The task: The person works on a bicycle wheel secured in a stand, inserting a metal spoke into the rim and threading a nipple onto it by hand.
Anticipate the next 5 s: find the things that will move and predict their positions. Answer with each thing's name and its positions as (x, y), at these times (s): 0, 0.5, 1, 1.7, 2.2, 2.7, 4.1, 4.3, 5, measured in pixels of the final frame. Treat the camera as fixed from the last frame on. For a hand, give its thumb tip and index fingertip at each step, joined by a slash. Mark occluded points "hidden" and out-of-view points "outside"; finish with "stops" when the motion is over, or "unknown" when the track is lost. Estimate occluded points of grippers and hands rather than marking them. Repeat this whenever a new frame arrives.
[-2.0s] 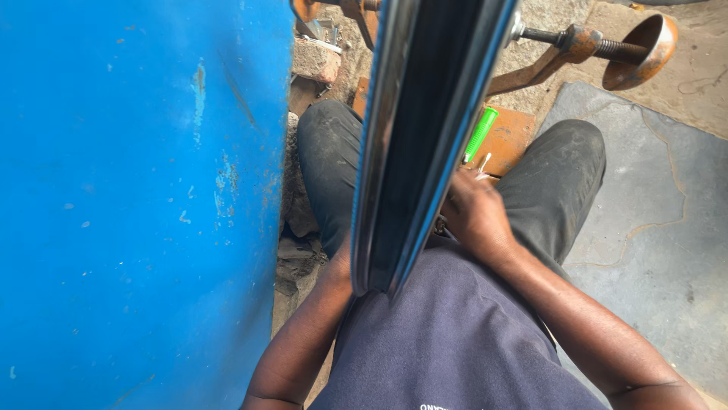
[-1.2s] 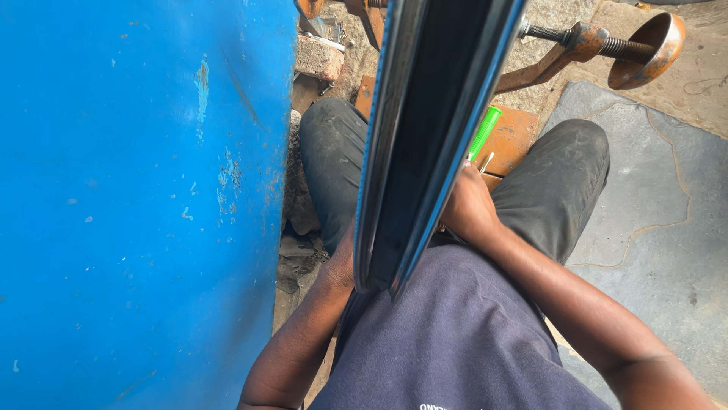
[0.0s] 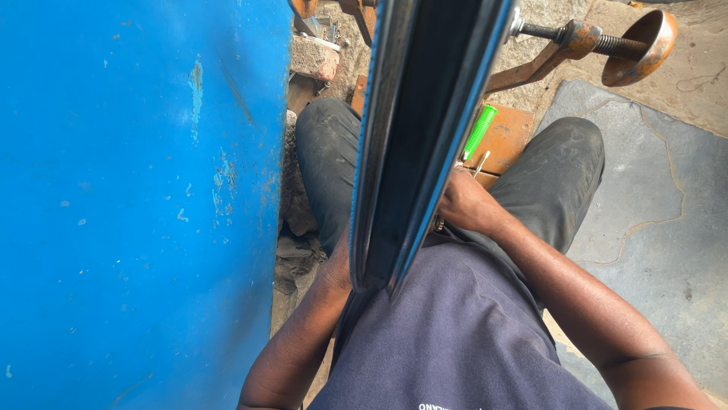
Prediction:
spoked bicycle wheel: (421, 125) (432, 125) (426, 125) (411, 126) (403, 126) (389, 125) (382, 127) (380, 127) (369, 129)
round metal spoke wrench: hidden hidden hidden hidden (436, 176) (422, 206) (489, 177) (493, 177) (488, 183)
left hand: (399, 240)/(390, 191) (402, 237)/(385, 187) (399, 232)/(388, 188) (404, 259)/(402, 204) (393, 261)/(402, 228) (385, 258)/(389, 225) (380, 260)/(373, 222) (379, 264)/(373, 230) (371, 274)/(366, 249)
right hand: (430, 191)/(425, 187) (429, 185)/(429, 185) (423, 185)/(424, 188) (419, 228)/(406, 209) (411, 238)/(395, 202) (409, 221)/(416, 194) (475, 182)/(480, 167) (476, 181)/(482, 167) (487, 184)/(483, 162)

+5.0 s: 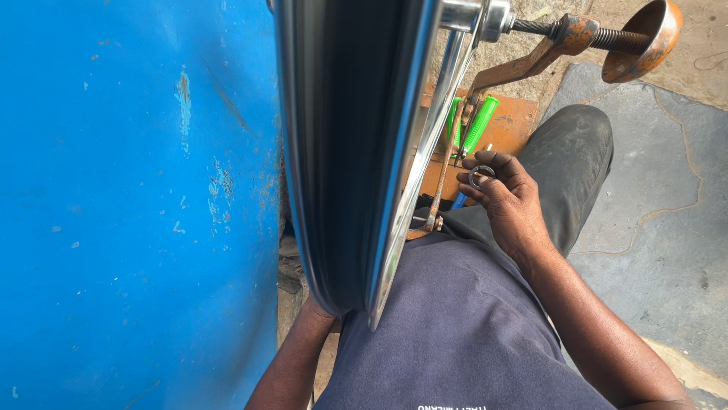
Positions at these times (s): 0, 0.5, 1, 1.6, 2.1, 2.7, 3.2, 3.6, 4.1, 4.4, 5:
spoked bicycle wheel: (362, 125) (357, 124) (366, 125) (389, 120) (408, 119) (405, 120) (395, 120) (390, 119) (393, 118) (410, 117) (425, 122)
round metal spoke wrench: (482, 178) (476, 175) (443, 181) (435, 169) hidden hidden hidden hidden hidden hidden hidden
left hand: (369, 272)/(363, 247) (378, 282)/(367, 245) (382, 296)/(371, 280) (361, 256)/(371, 226) (387, 261)/(367, 205) (389, 271)/(367, 203) (389, 262)/(366, 214) (382, 265)/(367, 220) (389, 257)/(371, 217) (385, 260)/(364, 208) (392, 247)/(380, 204)
right hand: (481, 179)/(477, 156) (481, 182)/(472, 158) (454, 186)/(446, 165) (425, 177)/(423, 166) (423, 184)/(421, 172) (422, 196)/(417, 181) (420, 201)/(412, 180) (413, 197)/(407, 179) (412, 197)/(416, 183) (431, 196)/(429, 182) (420, 217)/(418, 219)

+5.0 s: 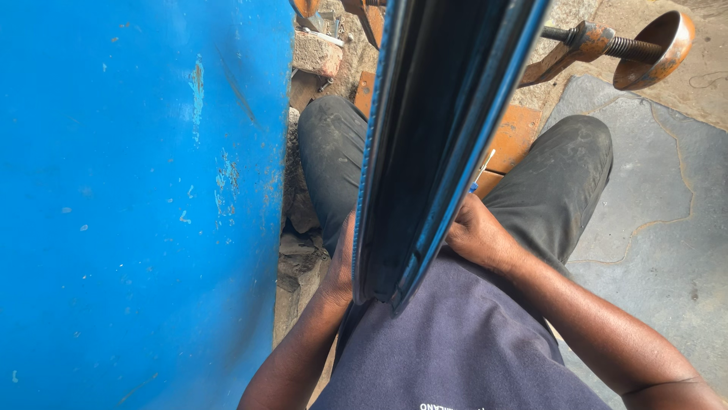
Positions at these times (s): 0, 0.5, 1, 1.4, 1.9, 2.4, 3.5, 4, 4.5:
spoked bicycle wheel: (436, 125) (436, 126) (416, 124) (416, 121) (410, 120) (415, 127) (387, 122) stops
left hand: (398, 249)/(387, 205) (394, 241)/(385, 210) (403, 251)/(400, 222) (402, 263)/(378, 200) (391, 271)/(363, 207) (359, 247)/(365, 166) (363, 232)/(355, 216) (376, 254)/(371, 237) (383, 241)/(379, 224)
right hand: (426, 219)/(423, 221) (424, 211)/(424, 208) (419, 230)/(417, 242) (413, 243)/(404, 241) (403, 233)/(401, 221) (449, 207)/(444, 196) (445, 225)/(450, 221) (447, 220)/(441, 229) (449, 216)/(444, 220)

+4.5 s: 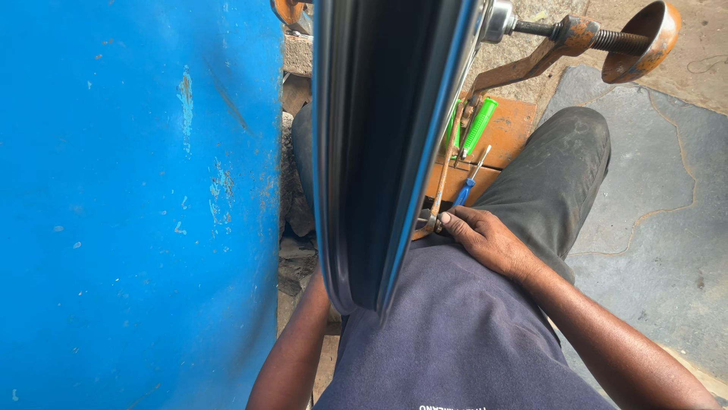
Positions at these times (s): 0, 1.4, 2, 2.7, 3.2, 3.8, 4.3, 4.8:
spoked bicycle wheel: (382, 125) (375, 127) (375, 128) (382, 128) (390, 129) (390, 128) (399, 129) (406, 128)
round metal spoke wrench: hidden hidden hidden hidden (462, 207) (437, 195) hidden hidden
left hand: (381, 243)/(376, 226) (378, 278)/(361, 250) (376, 277)/(364, 254) (387, 278)/(364, 238) (387, 268)/(374, 242) (386, 270)/(379, 266) (395, 278)/(383, 273) (387, 273)/(378, 271)
right hand: (443, 216)/(439, 219) (443, 225)/(442, 227) (453, 213)/(455, 210) (453, 215)/(456, 215) (460, 203)/(455, 197) (439, 194)/(435, 184) (420, 193)/(422, 189) (419, 205)/(419, 203)

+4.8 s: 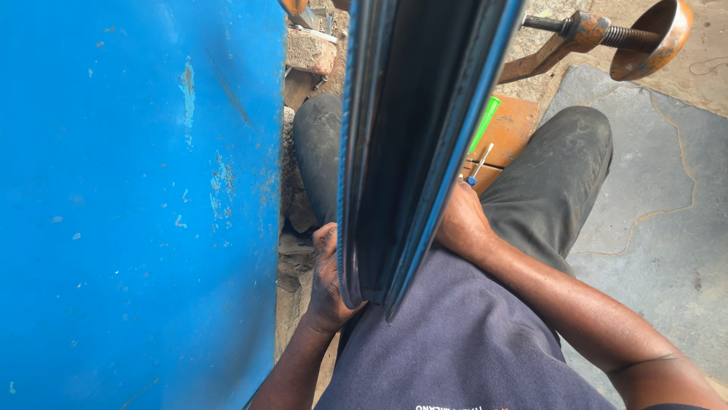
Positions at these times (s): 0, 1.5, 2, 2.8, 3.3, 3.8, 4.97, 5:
spoked bicycle wheel: (414, 125) (443, 124) (412, 124) (407, 126) (410, 126) (446, 123) stops
round metal spoke wrench: hidden hidden (465, 178) (458, 191) hidden hidden hidden hidden
left hand: (391, 271)/(382, 268) (374, 336)/(370, 276) (366, 253)/(356, 255) (400, 294)/(377, 282) (388, 324)/(368, 288) (377, 328)/(368, 283) (377, 318)/(368, 281) (378, 318)/(369, 281)
right hand: (423, 203)/(423, 201) (438, 198)/(439, 197) (466, 168)/(467, 170) (458, 191)/(459, 184) (432, 180)/(436, 176) (422, 212)/(422, 210) (439, 190)/(439, 187) (439, 189)/(440, 186)

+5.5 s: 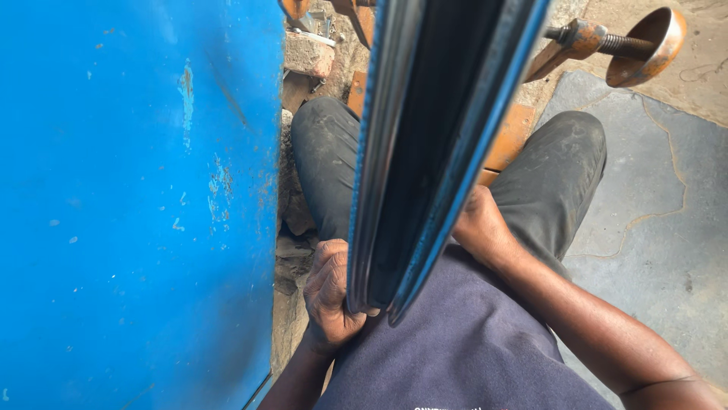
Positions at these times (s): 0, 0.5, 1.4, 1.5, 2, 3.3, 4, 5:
spoked bicycle wheel: (433, 125) (455, 126) (431, 125) (412, 125) (416, 125) (395, 126) (370, 124) (374, 126)
round metal spoke wrench: hidden hidden hidden hidden hidden (447, 177) (477, 181) hidden
left hand: (394, 299)/(372, 284) (391, 293)/(373, 279) (387, 298)/(369, 277) (387, 310)/(367, 272) (387, 310)/(369, 278) (378, 336)/(360, 286) (372, 272)/(354, 244) (380, 313)/(356, 274)
right hand: (432, 208)/(432, 208) (430, 224)/(431, 224) (430, 204)/(433, 203) (419, 211)/(419, 210) (415, 214)/(415, 206) (450, 173)/(449, 161) (484, 179)/(481, 171) (472, 199)/(467, 191)

